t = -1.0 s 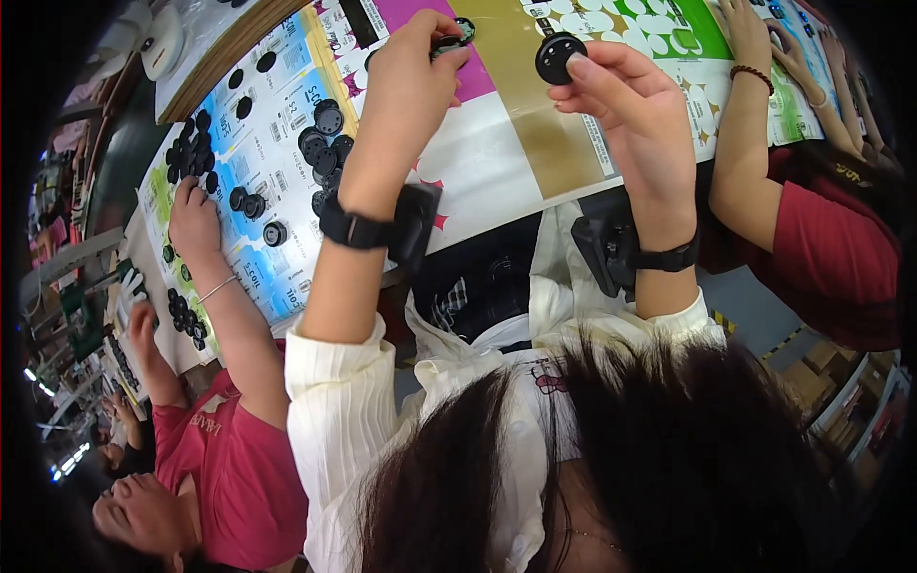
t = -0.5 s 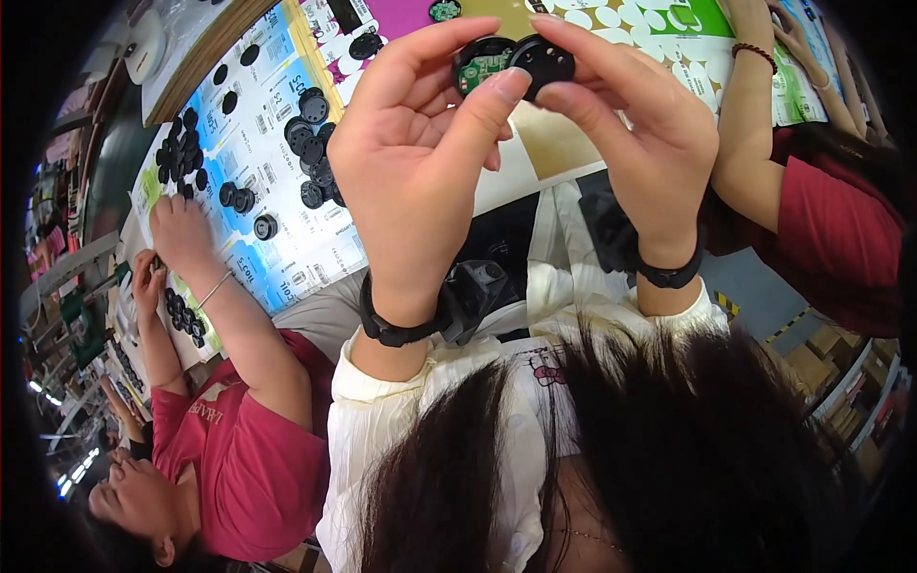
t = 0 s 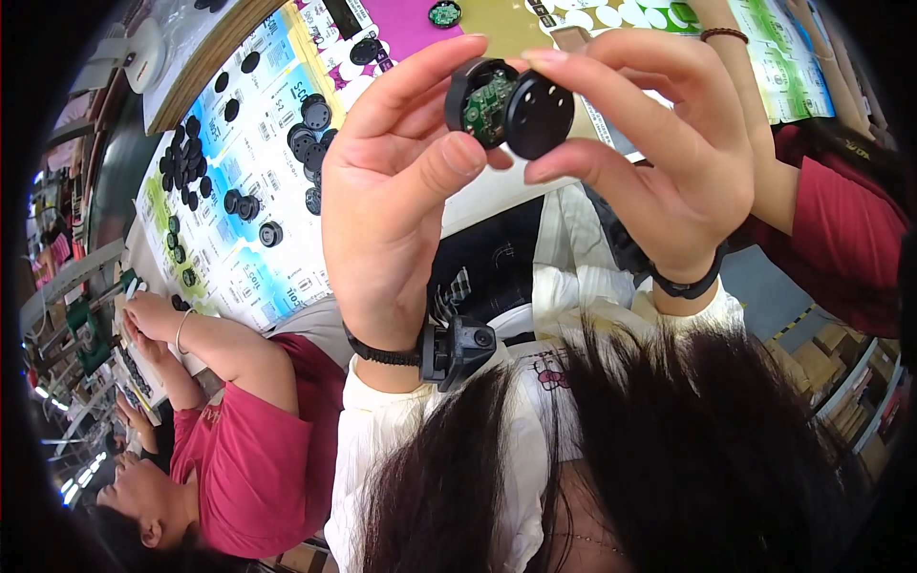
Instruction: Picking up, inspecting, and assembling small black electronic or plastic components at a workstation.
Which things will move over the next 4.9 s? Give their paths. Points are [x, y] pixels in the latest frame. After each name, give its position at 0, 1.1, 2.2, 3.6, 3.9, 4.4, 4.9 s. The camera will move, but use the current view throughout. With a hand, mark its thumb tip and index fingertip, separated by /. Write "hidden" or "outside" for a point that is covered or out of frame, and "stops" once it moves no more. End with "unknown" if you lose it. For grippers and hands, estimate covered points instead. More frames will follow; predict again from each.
round black plastic cap: [539, 115] [462, 151] hidden hidden hidden hidden hidden
round black housing with green circuit board: [483, 103] [457, 164] hidden hidden hidden hidden hidden
round black housing with green circuit board: [446, 14] [446, 14] [446, 14] [505, 78] [515, 85] [519, 102] [506, 102]
round black plastic cap: hidden hidden hidden [554, 76] [541, 93] [548, 106] [535, 106]
left hand: [456, 129]/[468, 46] [442, 155]/[439, 127] [391, 21]/outside [474, 70]/[486, 13] [494, 105]/[491, 22] [505, 123]/[512, 23] [502, 125]/[485, 41]
right hand: [535, 160]/[533, 53] [466, 173]/[447, 114] [380, 103]/[370, 96] [553, 113]/[545, 8] [552, 158]/[546, 41] unknown

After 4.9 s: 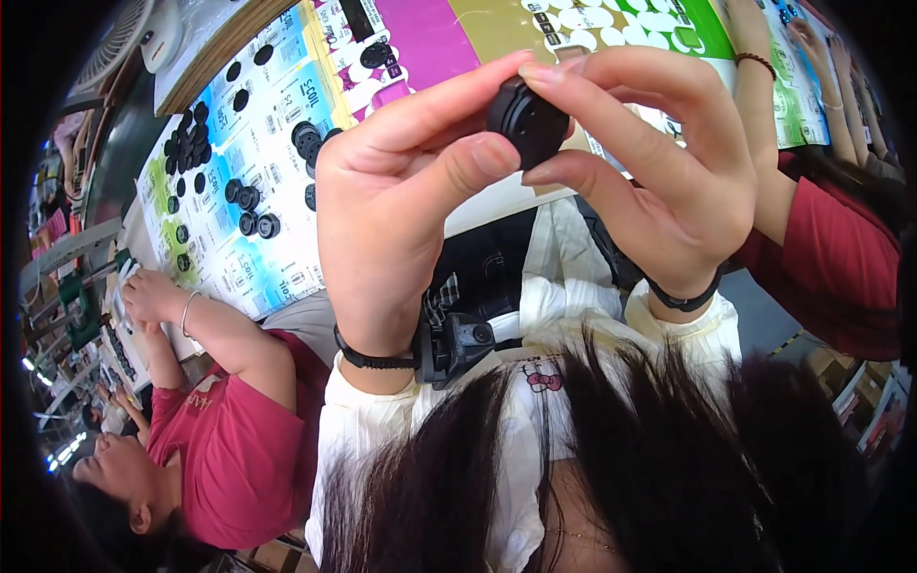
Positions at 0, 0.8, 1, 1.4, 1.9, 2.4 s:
left hand: [507, 140]/[497, 59] [493, 135]/[512, 71] [489, 122]/[522, 73] [478, 119]/[511, 61] [492, 128]/[515, 69] [517, 138]/[529, 79]
right hand: [547, 168]/[526, 73] [553, 178]/[530, 91] [552, 185]/[538, 85] unknown

